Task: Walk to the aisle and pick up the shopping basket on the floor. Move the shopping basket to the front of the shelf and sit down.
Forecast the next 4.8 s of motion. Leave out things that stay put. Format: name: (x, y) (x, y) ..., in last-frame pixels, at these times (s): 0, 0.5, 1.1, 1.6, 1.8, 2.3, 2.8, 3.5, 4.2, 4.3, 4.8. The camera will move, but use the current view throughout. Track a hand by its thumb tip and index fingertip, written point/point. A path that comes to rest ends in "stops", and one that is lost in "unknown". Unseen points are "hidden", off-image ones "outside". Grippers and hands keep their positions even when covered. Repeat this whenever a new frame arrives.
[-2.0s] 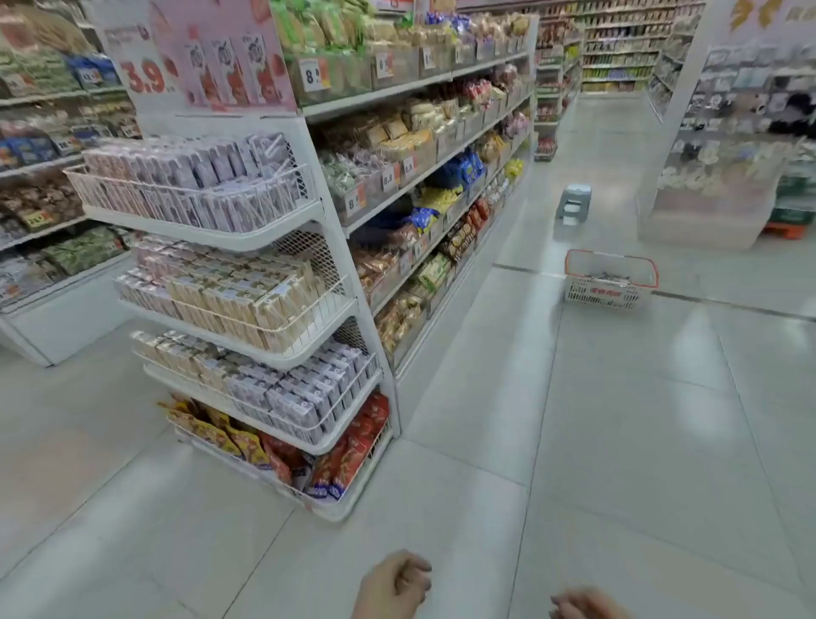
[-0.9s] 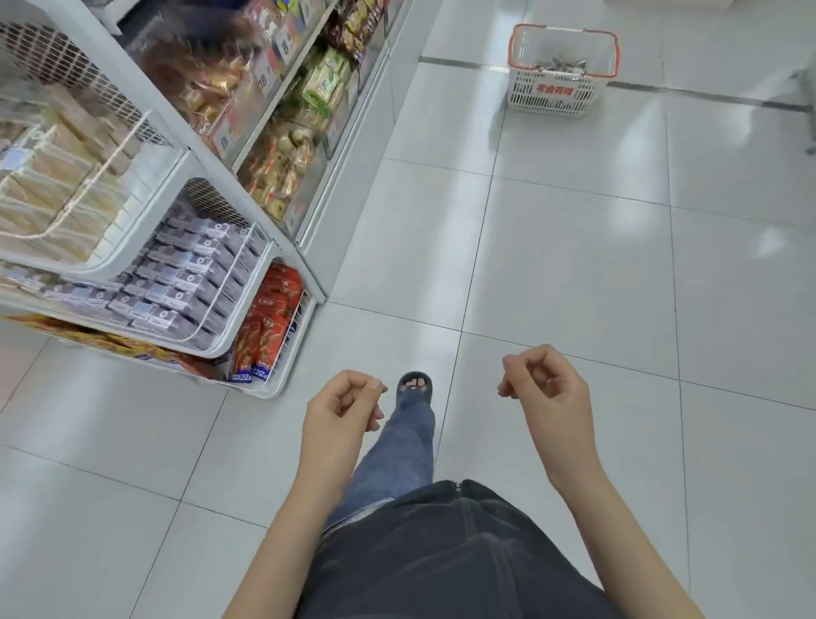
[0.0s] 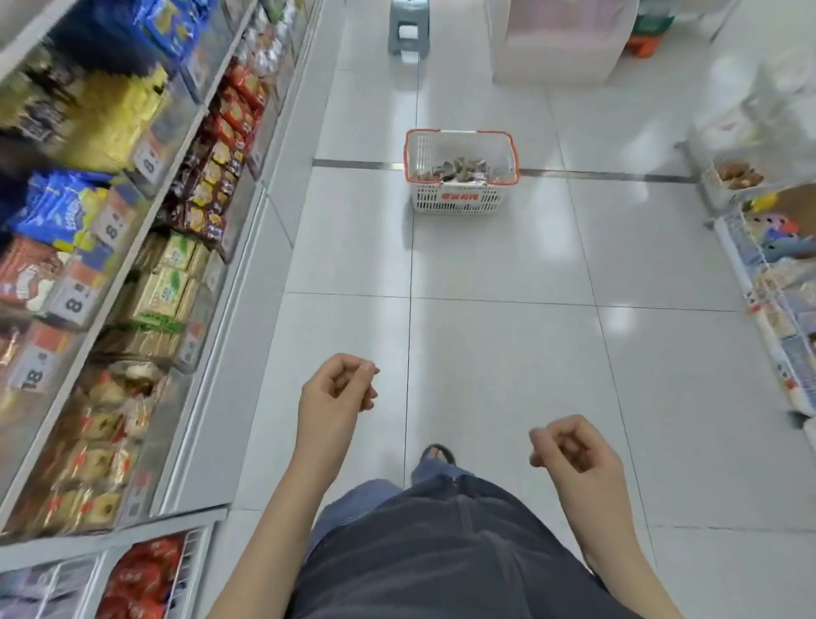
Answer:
white shopping basket with orange handles: (460, 171) (460, 171) (460, 171) (460, 171) (460, 171) (463, 170) (458, 154) outside outside outside outside
pair of tan Sablé pouches: hidden hidden hidden hidden hidden (436, 154) (433, 121) outside outside outside outside
wrapped nut bar with red label: hidden hidden hidden hidden hidden (474, 180) (477, 143) outside outside outside outside
wrapped nut bar with red label: hidden hidden hidden hidden hidden (445, 160) (444, 123) outside outside outside outside
left hand: (367, 365)/(376, 374) (371, 180)/(376, 186) (435, 24)/(440, 25) (442, 20)/(445, 22) (429, 49)/(427, 51) (420, 155)/(403, 154) (403, 118)/(400, 124) outside outside outside outside
right hand: (528, 431)/(539, 448) (489, 166)/(499, 169) (525, 82)/(532, 83) (525, 16)/(530, 14) (508, 58)/(517, 54) (502, 165)/(521, 157) (519, 132)/(523, 135) outside outside outside outside

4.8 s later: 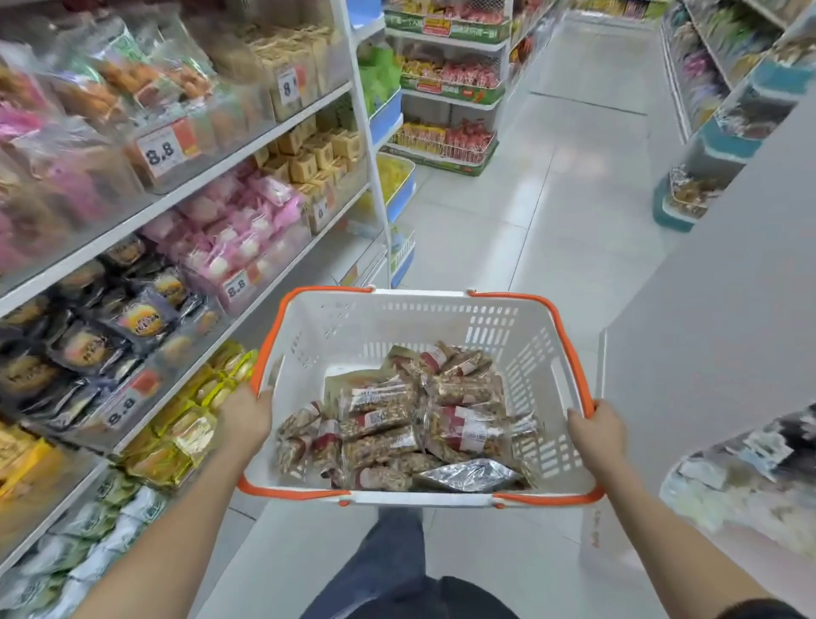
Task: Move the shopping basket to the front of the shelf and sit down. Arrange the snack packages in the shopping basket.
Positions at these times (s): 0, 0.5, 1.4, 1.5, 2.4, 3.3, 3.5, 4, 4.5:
white shopping basket with orange handles: (418, 398) (413, 294) (411, 275) (409, 281) (393, 332) (397, 347) stops
pair of tan Sablé pouches: (352, 387) (370, 289) (383, 300) (381, 306) (362, 349) (377, 371) stops
wrapped nut bar with red label: (467, 434) (452, 308) (436, 272) (435, 277) (412, 329) (409, 348) (411, 347) (406, 354) (382, 332)
wrapped nut bar with red label: (379, 396) (387, 297) (397, 298) (395, 303) (380, 350) (382, 370) (382, 370) (379, 371) (378, 358)
left hand: (267, 390)/(258, 412) (308, 311)/(306, 329) (369, 349)/(375, 360) (369, 353)/(377, 361) (370, 395)/(374, 399) (363, 402)/(344, 409) (368, 387)/(347, 385) (401, 378)/(371, 369) (392, 349)/(373, 360)
right hand: (574, 412)/(577, 415) (520, 275)/(523, 278) (445, 220)/(453, 225) (442, 225)/(449, 230) (421, 293)/(423, 293) (414, 307)/(412, 303) (414, 314)/(408, 295) (414, 356)/(381, 348) (388, 338)/(373, 320)

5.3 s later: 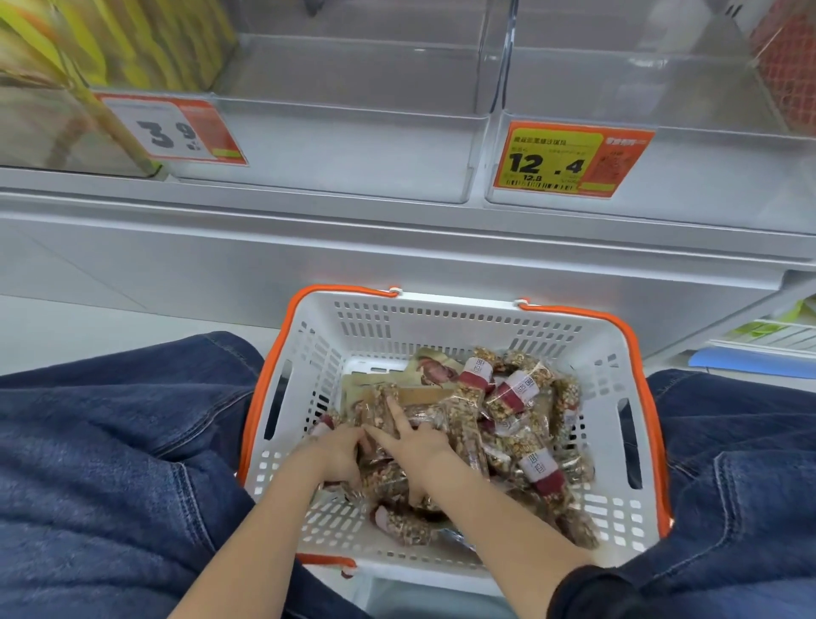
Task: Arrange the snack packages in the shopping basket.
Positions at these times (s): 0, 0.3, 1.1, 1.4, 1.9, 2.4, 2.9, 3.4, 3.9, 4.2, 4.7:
wrapped nut bar with red label: (383, 479) (393, 470) (409, 461) (410, 463) (431, 429) (528, 434) (514, 405) hidden hidden hidden hidden
wrapped nut bar with red label: (313, 442) (313, 442) (313, 442) (313, 442) (322, 450) (331, 458) (340, 466) (472, 387) (525, 390) (525, 383) (525, 383)
wrapped nut bar with red label: hidden hidden (409, 509) (409, 509) (409, 509) (409, 509) (409, 509) (409, 509) (409, 509) (409, 509) (376, 474)
left hand: (361, 484)/(371, 448) (366, 490)/(368, 426) (389, 483)/(383, 410) (397, 488)/(388, 414) (420, 459)/(420, 395) (370, 472)/(328, 421) (355, 466)/(323, 404) (493, 459)/(471, 373) (348, 514)/(349, 464) (362, 510)/(357, 442) (328, 506)/(343, 416)
right hand: (421, 489)/(365, 414) (431, 481)/(386, 414) (523, 426)/(517, 385) (477, 427)/(464, 405) (433, 457)/(426, 368) (544, 448)/(549, 380) (510, 432)/(512, 371) (433, 415)/(457, 365) (501, 381)/(524, 333) (438, 431)/(436, 386) (388, 522)/(388, 450)

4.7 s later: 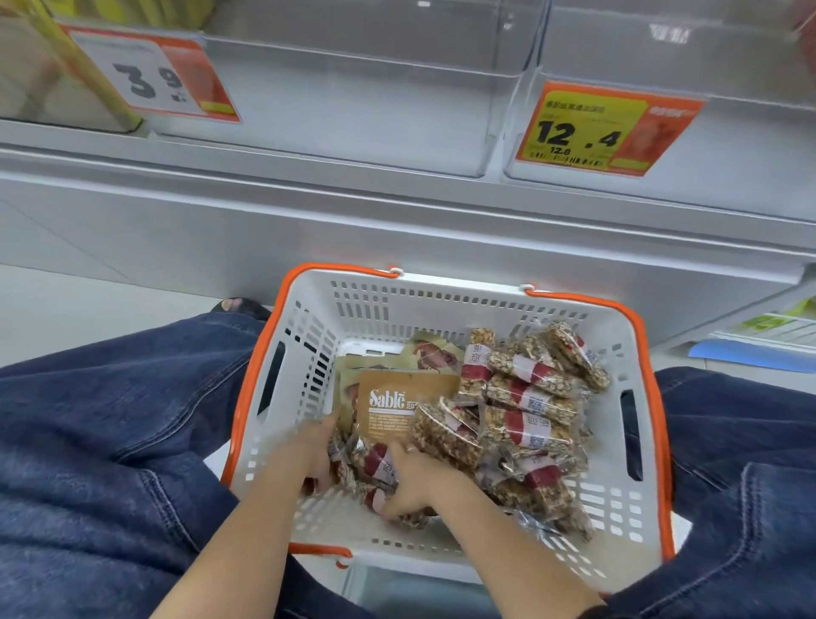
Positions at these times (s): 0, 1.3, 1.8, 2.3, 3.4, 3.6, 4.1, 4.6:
wrapped nut bar with red label: hidden hidden hidden hidden (566, 351) (580, 381) (566, 401) (608, 344)
wrapped nut bar with red label: (376, 465) (374, 448) (463, 418) (547, 403) hidden hidden hidden hidden
left hand: (321, 489)/(338, 398) (335, 489)/(336, 428) (391, 410)/(381, 353) (460, 447)/(465, 374) (480, 454)/(490, 384) (498, 452)/(511, 381) (508, 437)/(506, 363) (510, 388)/(483, 314)
right hand: (383, 508)/(384, 435) (396, 511)/(392, 442) (456, 396)/(464, 338) (548, 426)/(535, 356) (592, 362)/(609, 311) (495, 432)/(500, 371) (571, 432)/(573, 401) (607, 341)/(626, 327)

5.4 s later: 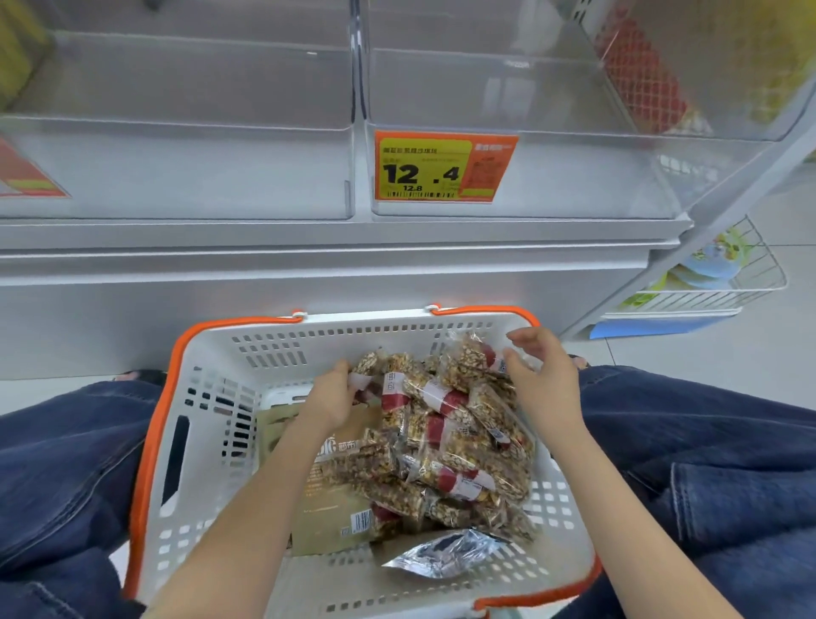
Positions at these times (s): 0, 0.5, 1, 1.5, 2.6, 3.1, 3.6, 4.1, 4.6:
pair of tan Sablé pouches: (278, 430) (278, 430) (278, 430) (280, 442) (261, 402) (273, 407) (269, 412) (255, 416) (245, 409)
wrapped nut bar with red label: (482, 356) (490, 378) stops
wrapped nut bar with red label: (354, 462) (354, 462) (358, 465) (379, 460) (373, 460) (371, 476) (369, 490) (369, 490) (320, 469)
left hand: (354, 379)/(351, 376) (406, 378)/(407, 364) (332, 486)/(323, 448) (305, 446)/(323, 433) (232, 380)/(217, 390) (205, 417)/(208, 431) (232, 445)/(229, 403) (207, 412)/(207, 386) (185, 412)/(190, 381)
right hand: (509, 346)/(509, 333) (509, 370)/(499, 360) (418, 503)/(404, 489) (396, 480)/(349, 446) (378, 480)/(357, 452) (333, 412)/(316, 424) (290, 383)/(284, 390) (349, 383)/(336, 389) (310, 504)/(302, 435)

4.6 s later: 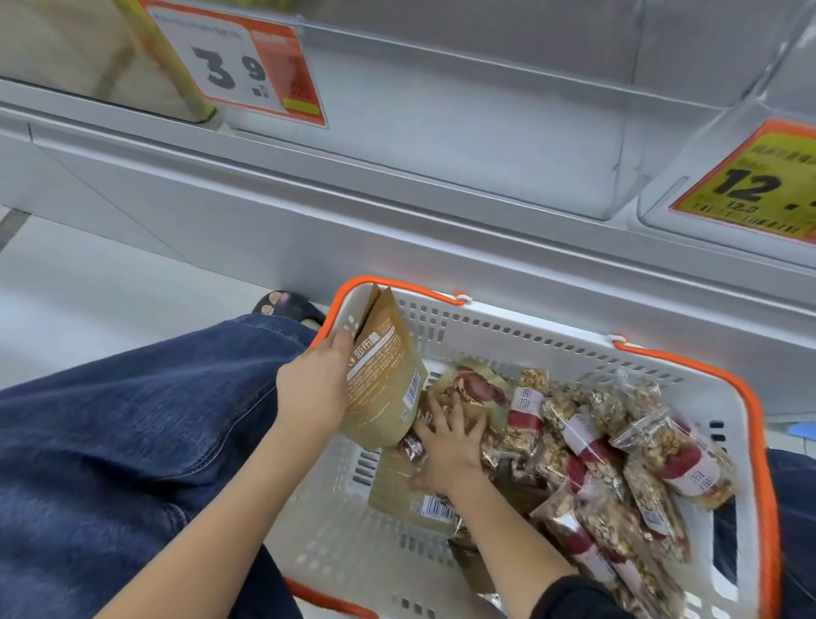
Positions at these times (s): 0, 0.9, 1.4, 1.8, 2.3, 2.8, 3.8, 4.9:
pair of tan Sablé pouches: (380, 373) (377, 375) (382, 385) (367, 386) (373, 388) (373, 386) (383, 381) (390, 393)
tan Sablé pouch: (416, 482) (416, 482) (416, 482) (416, 482) (416, 482) (416, 482) (424, 464) (424, 459)
wrapped nut bar with red label: (421, 449) (430, 454) (442, 470) (599, 402) (682, 406) (702, 426) stops
left hand: (332, 358)/(342, 329) (334, 350)/(339, 338) (334, 353)/(344, 329) (327, 361)/(340, 335) (331, 360)/(337, 342) (331, 360)/(340, 335) (343, 377)/(346, 323) (373, 380)/(363, 359)
right hand: (405, 481)/(412, 409) (484, 490)/(425, 466) (454, 544)/(436, 491) (598, 505)/(589, 442) (614, 479)/(641, 419) (548, 449)/(534, 419) (439, 420)/(462, 439) (433, 448)/(443, 477)

